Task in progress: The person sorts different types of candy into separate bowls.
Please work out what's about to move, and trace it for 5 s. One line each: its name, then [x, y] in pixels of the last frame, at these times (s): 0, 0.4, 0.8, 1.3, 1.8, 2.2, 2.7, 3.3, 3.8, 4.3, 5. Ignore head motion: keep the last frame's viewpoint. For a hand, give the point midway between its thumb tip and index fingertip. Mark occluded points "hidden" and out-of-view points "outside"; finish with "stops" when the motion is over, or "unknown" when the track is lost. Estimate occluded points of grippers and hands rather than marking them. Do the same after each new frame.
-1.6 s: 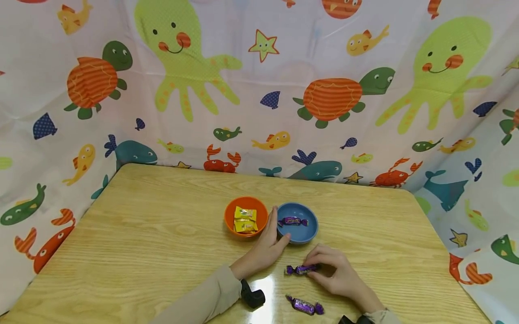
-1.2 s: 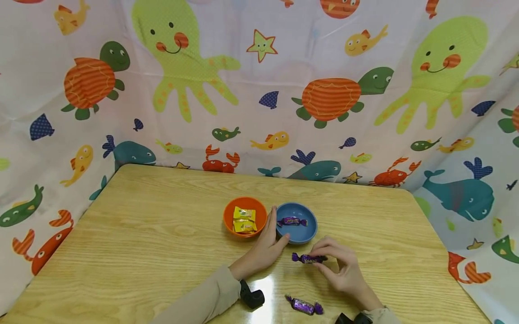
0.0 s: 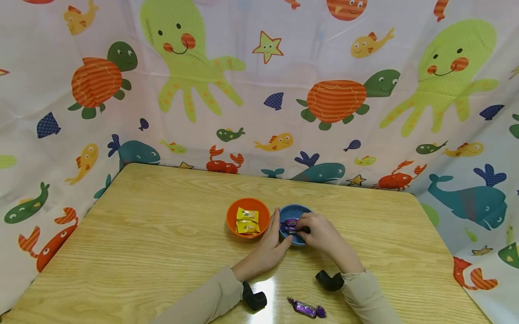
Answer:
purple wrapped candy: [306, 310] [306, 310] [306, 310] [306, 310] [305, 308] [306, 300] [307, 253] [298, 230] [297, 235] stops
right hand: [297, 231] [297, 230] [299, 232] [305, 283] [305, 308] [305, 300] [305, 256] [300, 231] [299, 234] [298, 234] [292, 230]

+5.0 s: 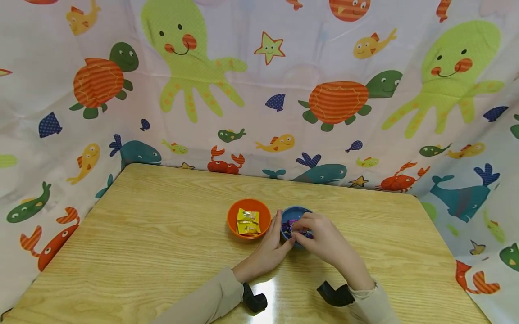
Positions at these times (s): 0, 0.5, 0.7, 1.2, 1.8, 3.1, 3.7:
right hand: [292, 232] [276, 268] [268, 292] outside outside [301, 226] [302, 231]

